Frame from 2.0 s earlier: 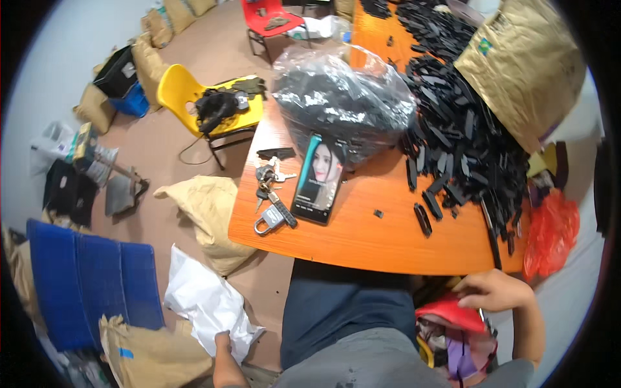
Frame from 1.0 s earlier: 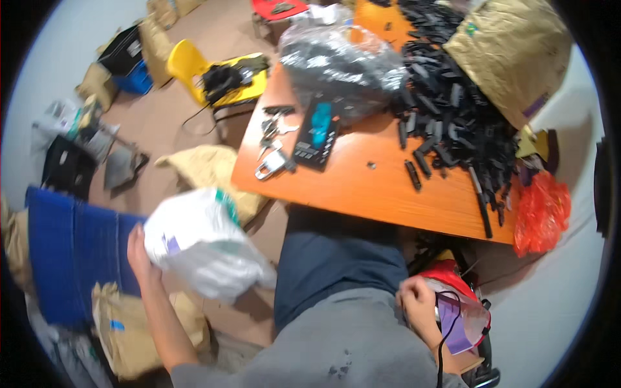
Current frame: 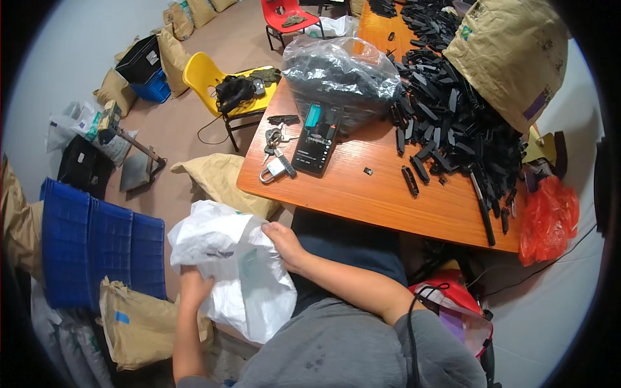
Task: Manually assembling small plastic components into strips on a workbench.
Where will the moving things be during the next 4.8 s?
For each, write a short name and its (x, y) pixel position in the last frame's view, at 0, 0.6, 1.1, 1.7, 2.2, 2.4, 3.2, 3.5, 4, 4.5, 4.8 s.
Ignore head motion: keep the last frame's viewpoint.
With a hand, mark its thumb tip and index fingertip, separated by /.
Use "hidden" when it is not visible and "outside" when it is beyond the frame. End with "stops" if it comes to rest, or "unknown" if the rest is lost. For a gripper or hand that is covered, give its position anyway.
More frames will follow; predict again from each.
white woven sack: (236, 269) (248, 276) (255, 280) (267, 285) (270, 278) (262, 275) (254, 289) (253, 282) (203, 269) (224, 251) (232, 276)
left hand: (213, 282)/(193, 250) (241, 302)/(230, 285) (216, 249)/(183, 225) (238, 271)/(245, 260) (124, 264)/(159, 244) (264, 302)/(246, 261) (208, 264)/(228, 258) (225, 258)/(212, 238) (140, 232)/(141, 227) (178, 264)/(183, 250) (181, 295)/(165, 284)
right hand: (263, 227)/(256, 232) (268, 232)/(268, 243) (264, 254)/(261, 266) (293, 232)/(294, 233) (312, 223)/(302, 232) (294, 223)/(287, 235) (283, 236)/(275, 245) (280, 243)/(272, 251) (227, 274)/(241, 230) (270, 213)/(265, 202) (271, 239)/(264, 232)

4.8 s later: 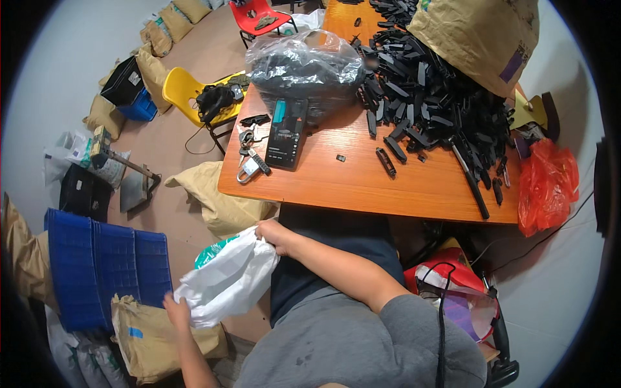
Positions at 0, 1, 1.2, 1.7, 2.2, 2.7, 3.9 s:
white woven sack: (228, 277) (237, 295) (222, 302) (244, 277) (252, 256) (247, 250) (225, 228)
left hand: (184, 301)/(169, 293) (200, 263)/(213, 255) (168, 253)/(176, 246) (203, 257)/(196, 250) (209, 233)/(198, 231) (206, 233)/(192, 220) (215, 199)/(217, 204)
right hand: (258, 237)/(251, 231) (260, 264)/(237, 239) (263, 250)/(237, 236) (282, 243)/(264, 237) (309, 255)/(300, 240) (392, 194)/(394, 183) (468, 201)/(477, 195)

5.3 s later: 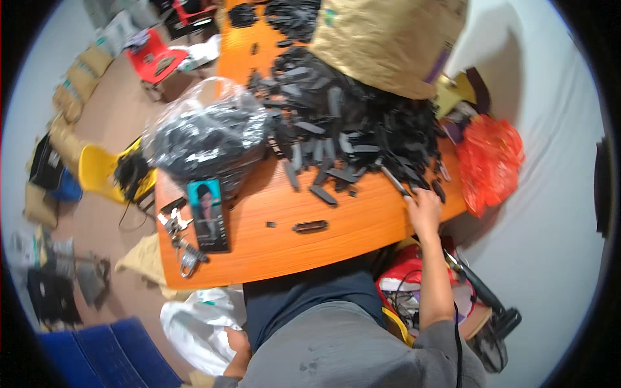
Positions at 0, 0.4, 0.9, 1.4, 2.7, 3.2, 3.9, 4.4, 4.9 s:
white woven sack: (202, 328) (222, 327) (195, 341) stops
brown sack with purple patch: (144, 260) (144, 260) (144, 260) (160, 262) (162, 257) (125, 284) (170, 331) (172, 332) (177, 349)
black-handled hammer: (398, 184) (394, 182) (405, 201) stops
left hand: (238, 333)/(227, 329) (264, 332)/(260, 333) (179, 276)/(183, 276) (148, 269)/(143, 275) (170, 261)/(169, 272) (197, 315)/(193, 312) (249, 353)/(240, 352) (231, 330)/(210, 332) (234, 327)/(224, 325)
right hand: (409, 199)/(416, 192) (404, 201)/(410, 190) (247, 276)/(237, 272) (239, 280)/(236, 269) (251, 266)/(249, 263) (237, 281)/(236, 278) (220, 306)/(232, 296) (221, 324)/(216, 325) (214, 318)/(208, 318)

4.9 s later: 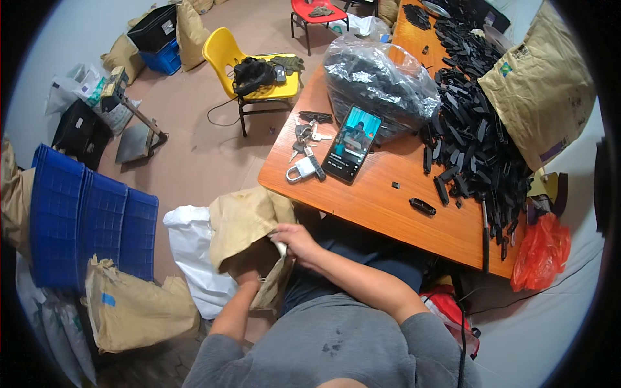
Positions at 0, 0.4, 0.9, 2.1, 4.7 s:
brown sack with purple patch: (252, 238) (217, 243) (251, 238) (228, 211) (584, 260)
black-handled hammer: (485, 235) (485, 235) (485, 235) (458, 204) (490, 225)
left hand: (263, 260)/(252, 253) (174, 289)/(172, 294) (297, 258)/(289, 245) (183, 185)/(192, 193) unknown
right hand: (273, 236)/(267, 233) (294, 218)/(286, 214) (284, 244)/(275, 235) (463, 230)/(467, 222) unknown

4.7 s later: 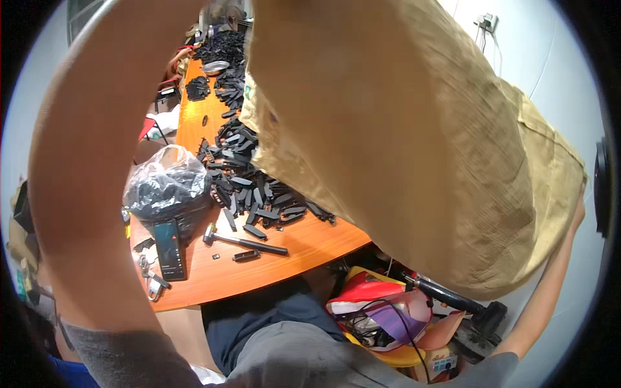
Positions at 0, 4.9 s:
brown sack with purple patch: (417, 155) (476, 182)
left hand: outside (435, 58)/(430, 68)

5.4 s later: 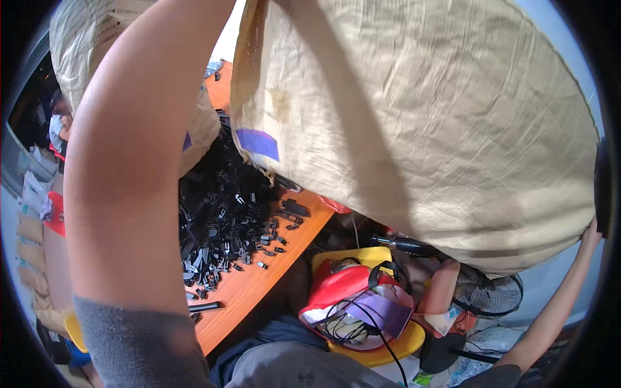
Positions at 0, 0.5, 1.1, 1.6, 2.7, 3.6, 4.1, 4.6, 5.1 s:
brown sack with purple patch: (417, 131) (426, 140) (407, 166) (439, 201) hidden outside outside stops
black-handled hammer: (202, 307) (202, 307) (202, 307) (202, 307) (202, 307) (202, 307) (180, 307) (177, 309) (312, 177)
left hand: outside outside (482, 3)/outside (534, 12)/(526, 9) unknown

